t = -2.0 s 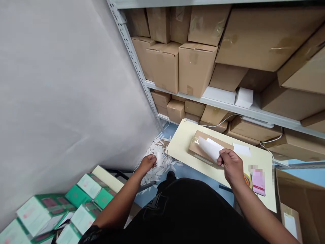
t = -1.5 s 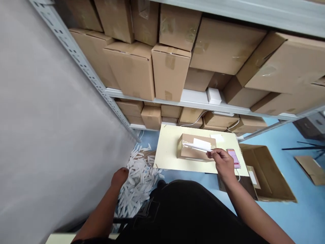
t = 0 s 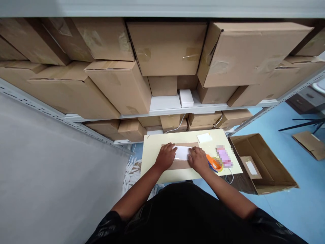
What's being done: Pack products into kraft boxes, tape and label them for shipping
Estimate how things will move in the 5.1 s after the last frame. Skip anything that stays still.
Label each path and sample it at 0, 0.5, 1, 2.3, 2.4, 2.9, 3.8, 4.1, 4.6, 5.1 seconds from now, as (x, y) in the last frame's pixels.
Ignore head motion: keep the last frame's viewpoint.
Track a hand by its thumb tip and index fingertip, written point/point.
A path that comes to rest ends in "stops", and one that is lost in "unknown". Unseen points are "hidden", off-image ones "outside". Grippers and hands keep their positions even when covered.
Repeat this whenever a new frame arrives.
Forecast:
white shipping label: (182, 153) (182, 153) (182, 152) (312, 150) (300, 149) hidden hidden hidden hidden hidden
taped kraft parcel: (180, 156) (180, 156) (180, 155) (266, 151) (258, 151) (237, 150) stops
left hand: (173, 154)/(177, 149) (165, 157)/(162, 149) (165, 160)/(163, 151) (295, 133)/(286, 130) (286, 131)/(276, 128) (238, 132)/(233, 134) (158, 237)/(159, 228) outside outside outside
right hand: (189, 155)/(189, 151) (197, 157)/(200, 150) (197, 158)/(196, 155) outside/(316, 170) (320, 174)/(306, 171) (280, 170)/(274, 172) (215, 176)/(211, 173) (163, 197)/(164, 192) outside outside

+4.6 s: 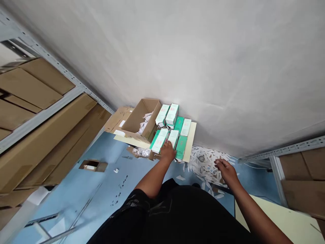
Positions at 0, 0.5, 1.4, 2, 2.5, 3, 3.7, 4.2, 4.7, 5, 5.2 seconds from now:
green and white product box: (173, 139) (174, 136) outside outside outside outside outside outside outside outside outside
left hand: (175, 151)/(170, 141) (169, 146)/(171, 137) outside outside outside outside outside outside outside unknown
right hand: (217, 162)/(215, 162) (194, 161)/(194, 162) outside outside outside outside outside outside outside outside outside

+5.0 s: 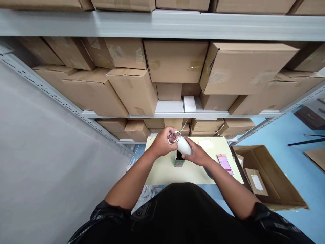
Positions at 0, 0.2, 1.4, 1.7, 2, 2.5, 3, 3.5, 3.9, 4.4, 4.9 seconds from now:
white bottle with metallic lid: (181, 142) (185, 145) (185, 155) (196, 155) (208, 160) (215, 166) (213, 171) (206, 170) (201, 154) (182, 149) (183, 155)
left hand: (176, 144)/(175, 133) (183, 143)/(179, 129) (181, 152)/(187, 151) (188, 165)/(189, 156) (201, 173)/(201, 164) (215, 187)/(210, 173) (215, 193)/(207, 175) (197, 177)/(203, 177) (180, 161)/(180, 154) (174, 159)/(176, 150) (175, 160)/(176, 152)

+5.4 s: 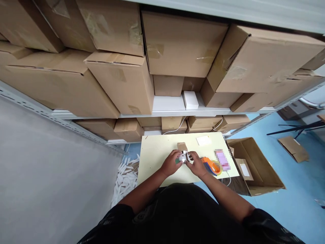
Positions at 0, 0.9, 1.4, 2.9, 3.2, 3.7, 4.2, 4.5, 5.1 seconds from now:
left hand: (181, 161)/(182, 154) (184, 156)/(188, 153) (180, 154)/(180, 147) (182, 161)/(184, 159) (183, 162)/(184, 159) (182, 160)/(183, 158) (181, 161)/(183, 159) (181, 163)/(182, 161) (180, 167)/(177, 153)
right hand: (186, 160)/(187, 154) (189, 158)/(189, 155) (185, 163)/(184, 154) (186, 163)/(187, 154) (188, 161)/(186, 157) (188, 160)/(185, 155) (188, 161)/(186, 156) (188, 165)/(185, 159) (190, 167)/(188, 156)

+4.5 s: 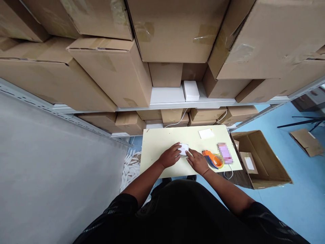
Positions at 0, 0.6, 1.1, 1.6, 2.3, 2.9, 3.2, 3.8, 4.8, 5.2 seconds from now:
green and white product box: (184, 150) (183, 150) (175, 149) (151, 132) stops
left hand: (180, 156)/(182, 154) (180, 160)/(177, 146) (172, 156)/(170, 147) (149, 140)/(148, 131) (153, 164)/(152, 162) (179, 202)/(175, 197) outside outside unknown
right hand: (187, 158)/(184, 152) (189, 160)/(188, 150) (179, 158)/(176, 150) (153, 142)/(154, 135) (174, 159)/(174, 156) (196, 167)/(195, 166) (184, 194)/(183, 188) outside unknown

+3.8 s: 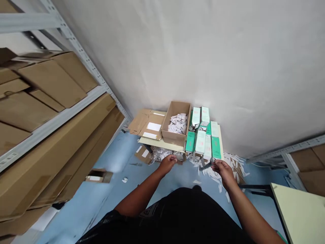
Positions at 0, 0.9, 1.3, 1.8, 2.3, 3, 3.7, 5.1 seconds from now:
foldable kraft box with old tape: (148, 125) (147, 123) (128, 117) (169, 120) (285, 178) outside outside outside
left hand: (177, 160)/(176, 158) (147, 131)/(145, 133) (124, 126)/(125, 125) (155, 126)/(160, 124) (255, 162)/(254, 157) outside outside outside
right hand: (215, 161)/(215, 162) (182, 121)/(183, 124) (165, 129)/(168, 132) (190, 131)/(193, 130) (311, 215)/(311, 210) outside outside outside

